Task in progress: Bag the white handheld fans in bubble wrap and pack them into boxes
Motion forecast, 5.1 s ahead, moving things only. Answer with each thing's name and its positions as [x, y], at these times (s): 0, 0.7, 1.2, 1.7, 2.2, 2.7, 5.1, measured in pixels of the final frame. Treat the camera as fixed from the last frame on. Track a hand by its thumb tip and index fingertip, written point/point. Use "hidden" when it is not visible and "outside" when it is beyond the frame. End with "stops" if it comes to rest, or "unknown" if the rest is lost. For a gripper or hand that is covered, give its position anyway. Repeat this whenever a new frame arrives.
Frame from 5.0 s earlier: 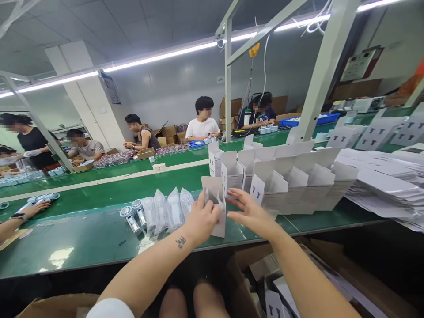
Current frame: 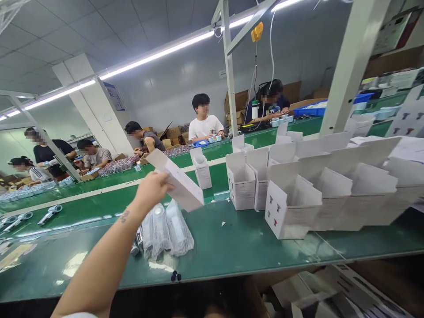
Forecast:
white product box: [178, 181] [165, 175] [163, 171] stops
white product box: hidden hidden hidden [312, 304] [221, 251] [221, 231] [137, 184]
bubble-wrapped fan: [178, 228] [178, 228] [179, 229] [162, 196] [153, 230] [165, 211] hidden
left hand: [170, 186]/[170, 184] [163, 178]/[163, 174] [179, 235]/[194, 239] [154, 191]/[154, 183] [143, 229]/[138, 221] [159, 201]/[158, 191] [151, 200]/[162, 190]

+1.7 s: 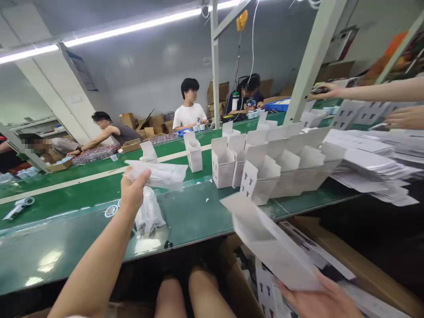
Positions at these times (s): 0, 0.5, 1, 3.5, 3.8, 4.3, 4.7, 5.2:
white product box: [272, 243] [208, 220] [207, 205] [127, 168] stops
white product box: hidden hidden hidden hidden hidden [170, 206] [174, 216] [175, 212]
bubble-wrapped fan: [157, 175] [157, 200] [166, 183] hidden hidden hidden hidden hidden
bubble-wrapped fan: [152, 210] [152, 210] [152, 210] [152, 210] [159, 210] [145, 168] [173, 184] [175, 173]
left hand: [150, 170]/[148, 164] [143, 202]/[137, 197] [157, 177]/[155, 168] [141, 184]/[152, 174] [162, 223]/[171, 225] [126, 166]/[125, 166] [163, 170]/[161, 166] [172, 168]/[169, 168]
right hand: [291, 256]/[279, 246] [223, 222]/[215, 221] [219, 204]/[213, 204] unknown

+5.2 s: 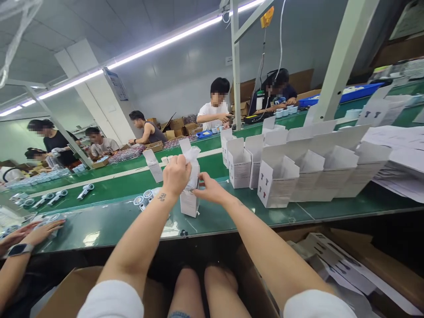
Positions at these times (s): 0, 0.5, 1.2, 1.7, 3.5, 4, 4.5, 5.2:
white product box: [189, 201] [185, 205] [176, 206] [175, 202] [139, 169] [135, 169] stops
white product box: hidden hidden hidden hidden hidden hidden [250, 232] [178, 198]
bubble-wrapped fan: [191, 170] [181, 172] [179, 178] [179, 182] hidden hidden hidden hidden
bubble-wrapped fan: [164, 212] [164, 212] [164, 212] [164, 212] [164, 212] [163, 207] [151, 176] [175, 177]
left hand: [188, 164]/[185, 165] [179, 191]/[174, 172] [178, 197]/[174, 175] [179, 181]/[179, 175] [138, 172]/[136, 169] [168, 211]/[169, 212] [147, 176]/[142, 173] [170, 178]/[166, 176]
right hand: [192, 193]/[195, 181] [181, 190]/[186, 182] [183, 198]/[185, 181] [186, 202]/[188, 177] unknown

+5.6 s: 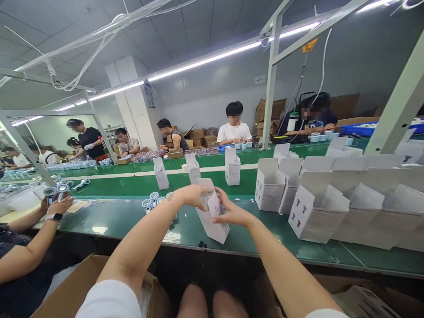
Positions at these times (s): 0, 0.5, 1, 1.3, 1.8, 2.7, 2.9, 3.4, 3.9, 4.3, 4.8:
white product box: [213, 216] [176, 202] [141, 172] [144, 172] [141, 178] stops
bubble-wrapped fan: [209, 201] [180, 206] hidden hidden hidden hidden hidden hidden hidden hidden hidden
white handheld fan: hidden hidden [174, 206] [174, 206] [179, 211] outside outside outside outside [151, 287] [222, 213]
bubble wrap bag: hidden hidden hidden hidden hidden outside outside [124, 307] outside [153, 289] [222, 213]
left hand: [202, 211]/[208, 196] [184, 229]/[185, 203] [146, 183]/[144, 179] [145, 183]/[143, 178] [140, 186]/[135, 185] outside outside outside [116, 312]/[122, 308] [135, 272]/[141, 267] [115, 310]/[112, 316]
right hand: [212, 221]/[215, 189] [190, 221]/[188, 192] [168, 202]/[169, 194] [173, 206]/[172, 193] [171, 209]/[180, 197] [141, 314]/[144, 296] outside/[132, 302] outside/[126, 317] [132, 311]/[132, 315] [150, 244]/[146, 263] unknown

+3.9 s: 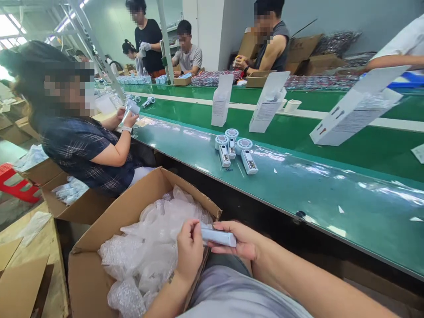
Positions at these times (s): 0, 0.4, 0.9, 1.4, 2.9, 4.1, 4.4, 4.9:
white handheld fan: [216, 237] [216, 212] [355, 188] stops
white handheld fan: [246, 155] [246, 155] [246, 155] [246, 155] [217, 246] [306, 175] [309, 178] [309, 178]
white handheld fan: [223, 149] [223, 149] [223, 149] [223, 149] [223, 149] [218, 147] [217, 185] [214, 226]
bubble wrap bag: [192, 225] [214, 212] [355, 188] stops
left hand: [201, 226]/[204, 224] [245, 219]/[249, 215] [182, 209]/[180, 211] [192, 218]/[191, 224] [205, 227]/[205, 224] [223, 158]/[220, 163] [219, 211]/[213, 203] [181, 223]/[177, 223]
right hand: [212, 229]/[209, 229] [248, 189]/[238, 206] unknown

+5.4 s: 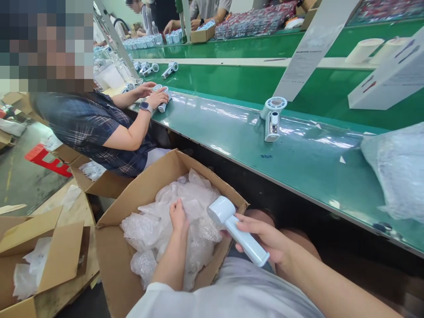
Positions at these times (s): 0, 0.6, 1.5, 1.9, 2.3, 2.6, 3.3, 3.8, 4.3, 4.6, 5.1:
white handheld fan: [237, 231] [234, 227] [255, 252] [255, 250] [252, 247] [254, 245] [332, 147] [352, 152] stops
white handheld fan: hidden [265, 116] [265, 116] [265, 116] [265, 116] [265, 116] [266, 112] [263, 142] [257, 216] [253, 217] [236, 232]
bubble wrap bag: [189, 212] [205, 223] [210, 219] [216, 197] [215, 202] [229, 228] [332, 147] [352, 152] stops
left hand: [179, 197]/[181, 206] [217, 224]/[206, 213] [213, 223]/[216, 224] [213, 229]/[221, 228] [230, 237]/[238, 236] [233, 220]/[238, 219] [274, 129]/[270, 129] [270, 166]/[261, 164] [210, 202]/[204, 201] [207, 202]/[206, 202] [208, 210]/[208, 210]
right hand: [234, 226]/[228, 221] [236, 229]/[226, 218] [259, 263]/[235, 204] [246, 242]/[238, 226] [238, 229]/[245, 226] [254, 233]/[266, 241] [329, 158]/[350, 140] [283, 148]/[278, 149] [252, 214]/[244, 204] [245, 213]/[244, 209] [234, 230]/[219, 217]

